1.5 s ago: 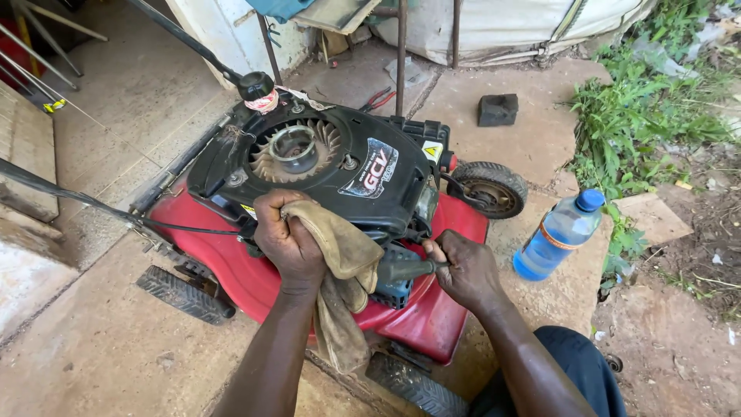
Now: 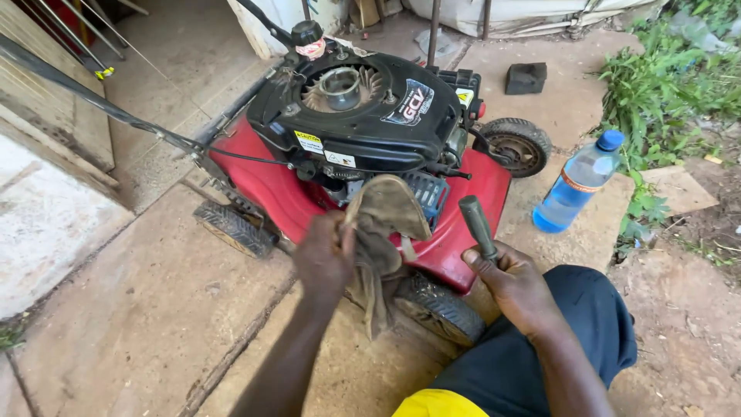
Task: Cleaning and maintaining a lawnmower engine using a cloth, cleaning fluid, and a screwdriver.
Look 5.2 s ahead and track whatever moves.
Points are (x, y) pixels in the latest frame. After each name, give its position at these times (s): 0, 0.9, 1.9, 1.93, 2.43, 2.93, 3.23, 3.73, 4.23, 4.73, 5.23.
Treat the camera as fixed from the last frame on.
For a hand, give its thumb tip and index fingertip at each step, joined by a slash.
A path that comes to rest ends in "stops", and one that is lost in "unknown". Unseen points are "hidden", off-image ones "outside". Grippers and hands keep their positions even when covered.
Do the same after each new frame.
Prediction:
tan cleaning cloth: (382, 237) (390, 265) (318, 255) (309, 242) (288, 254) (290, 257) (296, 233) (306, 194) (317, 187) (290, 228) (298, 202)
screwdriver with dark handle: (479, 232) (571, 208) (574, 198) (579, 192) (579, 201) (599, 202) (614, 199) (621, 189) (620, 197) stops
left hand: (357, 232)/(352, 224) (388, 268)/(382, 250) (301, 248)/(293, 239) (293, 242)/(286, 235) (312, 189)/(313, 174) (322, 204)/(318, 206) (348, 211)/(346, 217) (294, 193)/(290, 192) (339, 208)/(328, 202) (357, 217)/(353, 221) (280, 203)/(289, 197)
right hand: (473, 253)/(475, 269) (530, 225)/(524, 239) (551, 226)/(526, 237) (557, 223)/(528, 235) (554, 223)/(525, 238) (567, 227)/(538, 241) (573, 219)/(550, 237) (583, 216)/(559, 234) (586, 218)/(564, 234) (580, 216)/(558, 235) (582, 213)/(560, 233)

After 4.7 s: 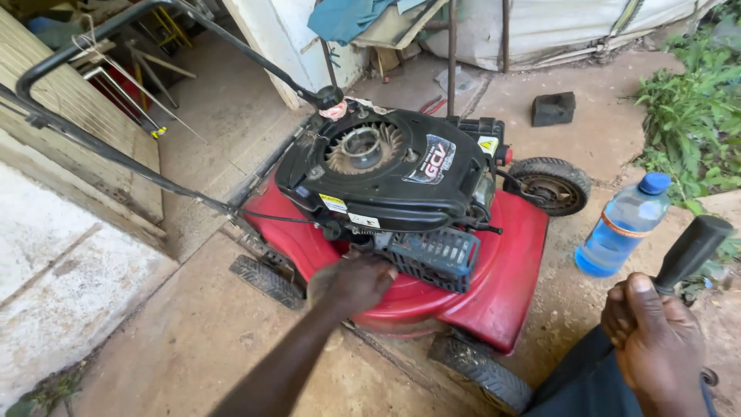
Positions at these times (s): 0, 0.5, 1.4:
tan cleaning cloth: (321, 286) (328, 262) (350, 297)
screwdriver with dark handle: (688, 256) (687, 256) (626, 263)
left hand: (388, 273)/(384, 275) (311, 264)/(319, 257) (345, 284)/(349, 266)
right hand: (638, 277)/(614, 298) (640, 273)/(616, 296) (591, 289)/(573, 307)

